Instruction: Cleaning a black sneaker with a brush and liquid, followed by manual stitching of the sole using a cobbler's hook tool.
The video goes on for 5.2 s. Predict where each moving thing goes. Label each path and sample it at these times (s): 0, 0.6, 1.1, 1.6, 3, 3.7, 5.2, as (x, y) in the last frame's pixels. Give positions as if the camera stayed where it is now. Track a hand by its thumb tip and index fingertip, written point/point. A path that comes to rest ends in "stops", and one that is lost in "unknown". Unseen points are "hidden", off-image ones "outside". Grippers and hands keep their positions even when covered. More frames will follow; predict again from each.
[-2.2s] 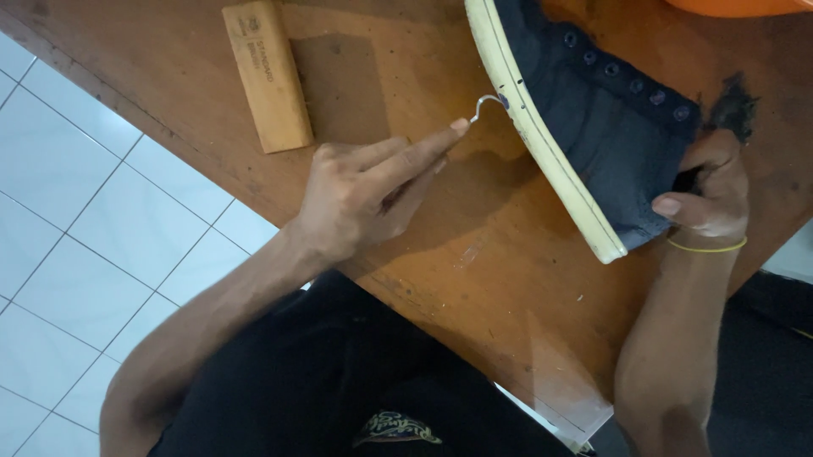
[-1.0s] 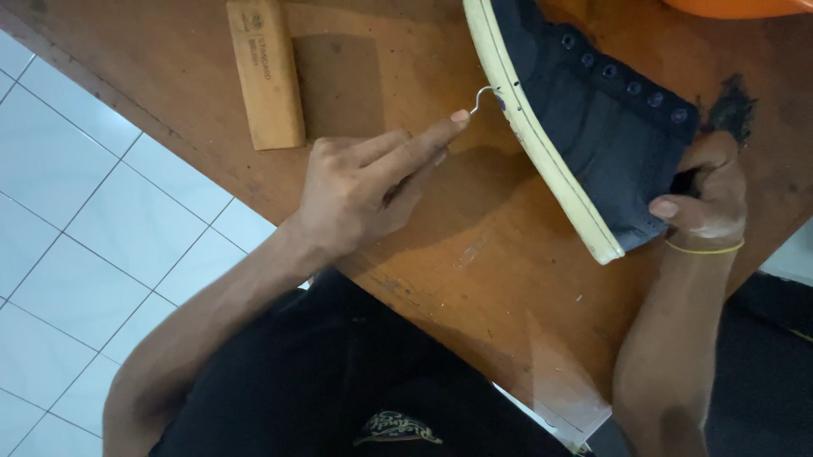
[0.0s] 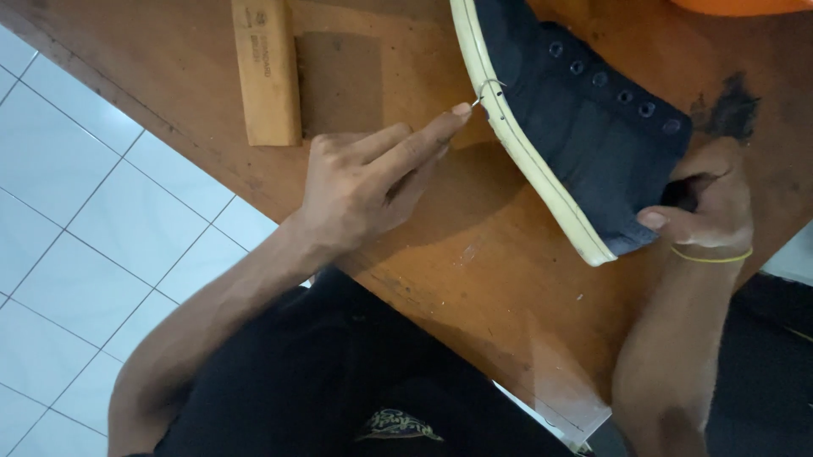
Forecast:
cobbler's metal hook tool: (479, 99) (472, 102) (472, 101) (483, 122) (473, 112) (481, 124) (479, 121)
left hand: (439, 137)/(454, 114) (432, 137)/(450, 117) (435, 142)/(452, 120) (431, 152)/(459, 137) (430, 146)/(461, 131) (440, 151)/(464, 134) (436, 152)/(462, 137)
right hand: (635, 213)/(636, 201) (638, 212)/(659, 213) (636, 209)/(685, 213) (640, 206)/(649, 205) (632, 209)/(655, 214) (630, 210)/(633, 197) (628, 210)/(625, 196)

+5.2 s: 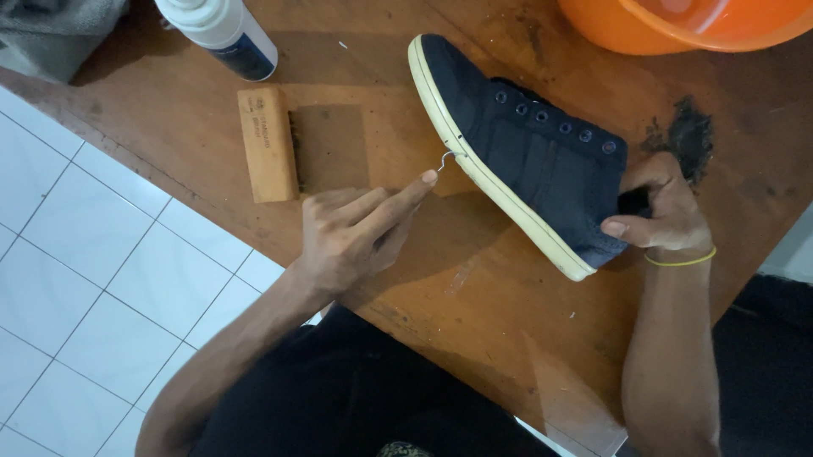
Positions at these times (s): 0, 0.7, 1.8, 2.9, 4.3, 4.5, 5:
cobbler's metal hook tool: (443, 164) (445, 166) (446, 167) (462, 186) (456, 177) (452, 172) (430, 151)
left hand: (412, 193)/(429, 179) (405, 193)/(429, 179) (402, 196)/(434, 182) (406, 204)/(439, 189) (386, 205)/(432, 182) (388, 197)/(428, 177) (403, 183)/(417, 164)

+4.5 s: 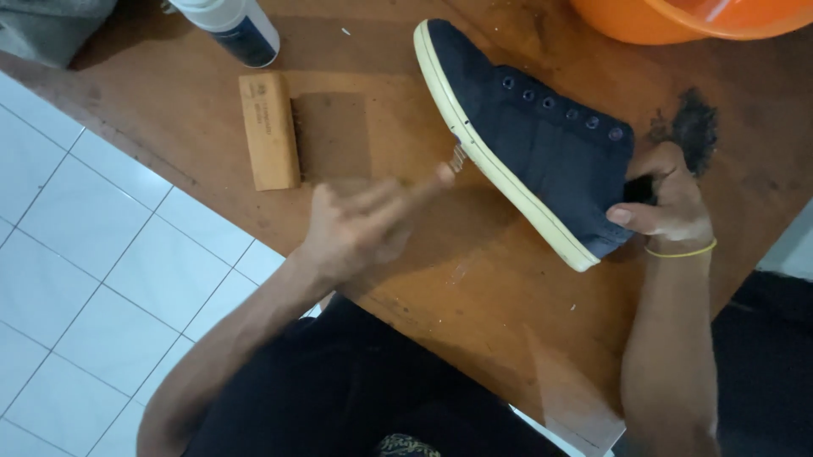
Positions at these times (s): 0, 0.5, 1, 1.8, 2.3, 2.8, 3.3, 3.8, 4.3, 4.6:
cobbler's metal hook tool: (457, 161) (436, 140) (439, 143) (456, 162) (455, 161) (459, 168) (464, 171) (459, 163) (466, 171) (456, 156)
left hand: (392, 186)/(434, 166) (408, 172)/(423, 153) (410, 175)/(425, 158) (391, 187)/(435, 171) (414, 189)/(440, 176) (412, 192)/(440, 179) (417, 191)/(447, 182) (415, 190)/(443, 178) (404, 188)/(447, 181) (411, 182)/(440, 171)
right hand: (606, 215)/(608, 213) (609, 209)/(605, 200) (609, 208)/(612, 211) (609, 208)/(614, 212) (611, 209)/(603, 203) (610, 210)/(605, 200) (611, 208)/(600, 188) (608, 208)/(615, 209) (609, 209)/(601, 200) (611, 210)/(606, 202)

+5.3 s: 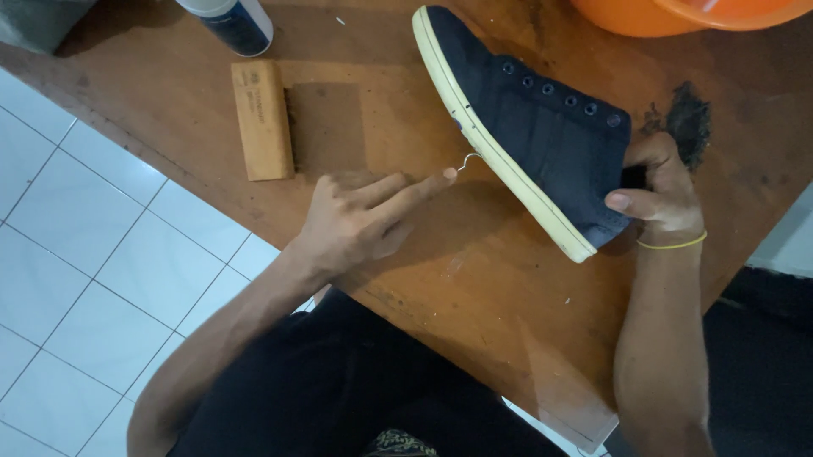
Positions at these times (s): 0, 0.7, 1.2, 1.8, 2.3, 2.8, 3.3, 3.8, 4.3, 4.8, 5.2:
cobbler's metal hook tool: (464, 165) (460, 158) (457, 156) (457, 156) (455, 152) (455, 152) (457, 156) (464, 162) (451, 151) (452, 149) (447, 145)
left hand: (394, 179)/(445, 170) (403, 179)/(443, 167) (414, 180)/(438, 166) (416, 180)/(440, 168) (416, 182)/(440, 166) (418, 180)/(437, 164) (413, 179)/(438, 165) (409, 180)/(444, 170) (420, 179)/(432, 164) (412, 179)/(431, 159) (413, 171)/(430, 155)
right hand: (607, 199)/(593, 183) (606, 200)/(596, 183) (605, 199)/(598, 187) (606, 199)/(595, 181) (605, 199)/(599, 195) (605, 197)/(600, 192) (605, 196)/(599, 189) (607, 198)/(597, 185) (604, 198)/(595, 189) (600, 202)/(598, 198) (599, 201)/(604, 199)

